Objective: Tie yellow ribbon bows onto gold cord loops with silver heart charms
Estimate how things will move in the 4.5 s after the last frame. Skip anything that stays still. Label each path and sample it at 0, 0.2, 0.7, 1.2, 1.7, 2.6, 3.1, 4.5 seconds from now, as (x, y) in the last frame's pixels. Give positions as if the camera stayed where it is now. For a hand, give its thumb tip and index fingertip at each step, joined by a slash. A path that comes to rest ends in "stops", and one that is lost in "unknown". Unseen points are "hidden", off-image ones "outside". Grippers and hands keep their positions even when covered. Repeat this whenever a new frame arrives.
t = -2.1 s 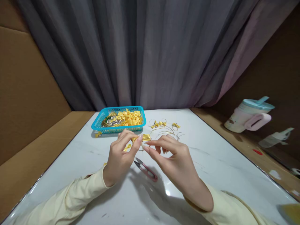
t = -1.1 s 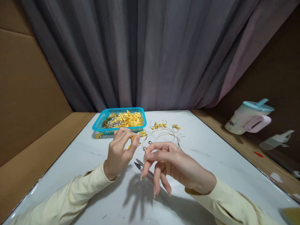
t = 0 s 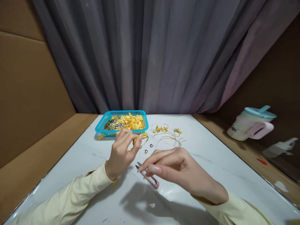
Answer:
yellow ribbon bow with gold cord loop and heart charm: (142, 136) (141, 136) (143, 139) (143, 139) (145, 142) (145, 142) (145, 141) (148, 147)
left hand: (141, 137)/(141, 143) (141, 137)/(140, 143) (142, 138)/(142, 144) (141, 138)/(139, 149) (142, 140)/(140, 151) (142, 140)/(140, 152) (143, 138)/(140, 150) (147, 142)/(141, 156)
right hand: (150, 167)/(146, 187) (161, 150)/(142, 172) (152, 160)/(147, 150) (158, 150)/(152, 151) (154, 154)/(150, 159) (155, 152)/(149, 159) (155, 151)/(150, 155) (164, 155)/(153, 160)

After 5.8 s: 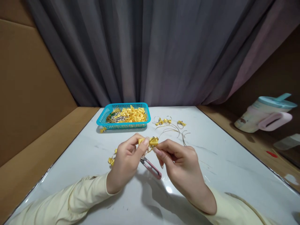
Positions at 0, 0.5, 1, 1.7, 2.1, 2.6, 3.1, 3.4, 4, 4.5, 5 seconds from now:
yellow ribbon bow with gold cord loop and heart charm: (150, 142) (150, 143) (150, 143) (148, 138) (150, 141) (151, 141) (150, 150) (151, 151) (155, 155) (158, 154) (157, 153)
left hand: (147, 139)/(146, 151) (148, 139)/(145, 151) (148, 140)/(145, 151) (145, 137)/(144, 147) (146, 139)/(147, 149) (146, 137)/(145, 147) (151, 146)/(154, 153) (152, 146)/(152, 155) (155, 149)/(152, 160) (157, 151)/(155, 160) (155, 149)/(153, 158)
right hand: (158, 149)/(156, 159) (153, 148)/(156, 156) (152, 148)/(157, 155) (154, 145)/(156, 142) (155, 142)/(155, 134) (162, 136)/(162, 139) (155, 144)/(159, 153) (156, 143)/(160, 155) (184, 123)/(184, 135) (168, 124)/(172, 135) (170, 126)/(176, 131)

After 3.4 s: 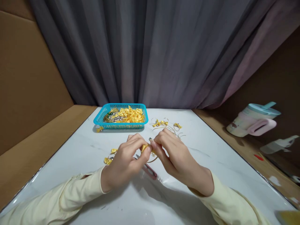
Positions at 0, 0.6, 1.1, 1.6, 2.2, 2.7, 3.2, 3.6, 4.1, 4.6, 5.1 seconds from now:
yellow ribbon bow with gold cord loop and heart charm: (149, 151) (152, 155) (155, 154) (154, 153) (153, 149) (156, 148) (154, 147) (153, 145) (151, 143) stops
left hand: (149, 146)/(149, 155) (152, 149)/(149, 160) (154, 151)/(152, 160) (152, 149)/(150, 158) (151, 143)/(148, 156) (151, 147)/(151, 157) (150, 145)/(150, 157) (149, 144)/(149, 153) (148, 142)/(147, 152) stops
right hand: (154, 144)/(157, 155) (181, 125)/(181, 136) (166, 125)/(169, 136) (168, 127)/(173, 132) (155, 148)/(157, 153) (158, 148)/(160, 152) (159, 145)/(159, 149) (174, 129)/(165, 117) (158, 148)/(155, 155) (162, 150)/(155, 156) (163, 150)/(156, 156)

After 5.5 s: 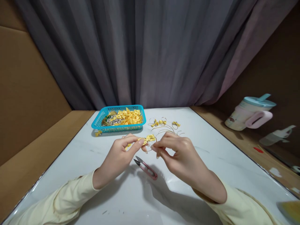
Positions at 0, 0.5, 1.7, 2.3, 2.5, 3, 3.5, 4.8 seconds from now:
yellow ribbon bow with gold cord loop and heart charm: (147, 139) (147, 138) (147, 141) (147, 142) (145, 139) (146, 144) (143, 142) (152, 154)
left hand: (144, 140)/(146, 151) (143, 139)/(146, 150) (142, 141)/(142, 152) (143, 141)/(144, 152) (141, 139)/(142, 149) (142, 141)/(143, 152) (141, 137)/(138, 148) (150, 153)/(145, 165)
right hand: (158, 147)/(151, 153) (154, 147)/(150, 154) (155, 147)/(157, 158) (152, 146)/(153, 156) (151, 146)/(147, 151) (152, 148)/(153, 147) (146, 149)/(152, 151) (151, 139)/(164, 150)

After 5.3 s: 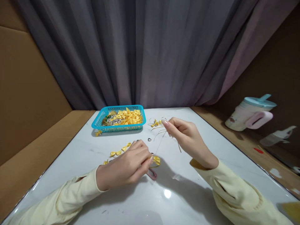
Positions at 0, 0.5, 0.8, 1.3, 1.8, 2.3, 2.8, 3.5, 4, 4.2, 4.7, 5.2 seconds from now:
yellow ribbon bow with gold cord loop and heart charm: (154, 161) (153, 163) (150, 169) (148, 172) (149, 174) (150, 177) (148, 175) (149, 179) (149, 175) (150, 174) (150, 181) (152, 181)
left hand: (151, 158)/(148, 170) (150, 160)/(152, 170) (147, 165)/(147, 177) (148, 174)/(148, 182) (147, 173)/(148, 184) (148, 173)/(147, 184) (148, 173)/(149, 168) (150, 183)/(152, 180) (148, 178)/(147, 170) (150, 176)/(147, 169) (151, 167)/(152, 186) (154, 168)/(152, 186)
right hand: (164, 121)/(175, 136) (155, 139)/(154, 137) (152, 171)/(151, 166) (153, 172)/(153, 170) (153, 174)/(152, 177) (160, 169)/(155, 173) (157, 172)/(153, 173) (157, 164)/(153, 163) (153, 163)/(156, 164) (152, 165)/(155, 164) (154, 169)/(154, 165) (155, 166)/(150, 158)

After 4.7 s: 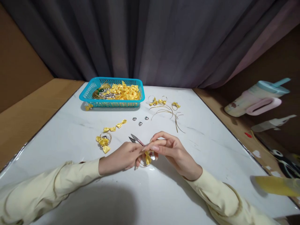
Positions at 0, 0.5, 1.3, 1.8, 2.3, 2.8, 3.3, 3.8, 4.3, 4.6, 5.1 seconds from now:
yellow ribbon bow with gold cord loop and heart charm: (147, 157) (149, 157) (148, 150) (150, 151) (148, 150) (149, 150) (148, 150) (147, 147) (146, 145) stops
left hand: (149, 144)/(148, 161) (151, 146)/(148, 161) (145, 151)/(148, 156) (146, 151)/(147, 158) (146, 149)/(148, 156) (146, 148)/(150, 154) (146, 150)/(149, 154) (143, 146)/(144, 152) (142, 144)/(143, 149) stops
right hand: (153, 147)/(153, 143) (154, 145)/(149, 136) (151, 148)/(149, 149) (151, 151)/(150, 151) (152, 150)/(150, 150) (152, 149)/(151, 149) (153, 148)/(150, 149) (154, 145)/(150, 144) (153, 145)/(147, 134) (153, 143)/(153, 146) (144, 150)/(144, 152)

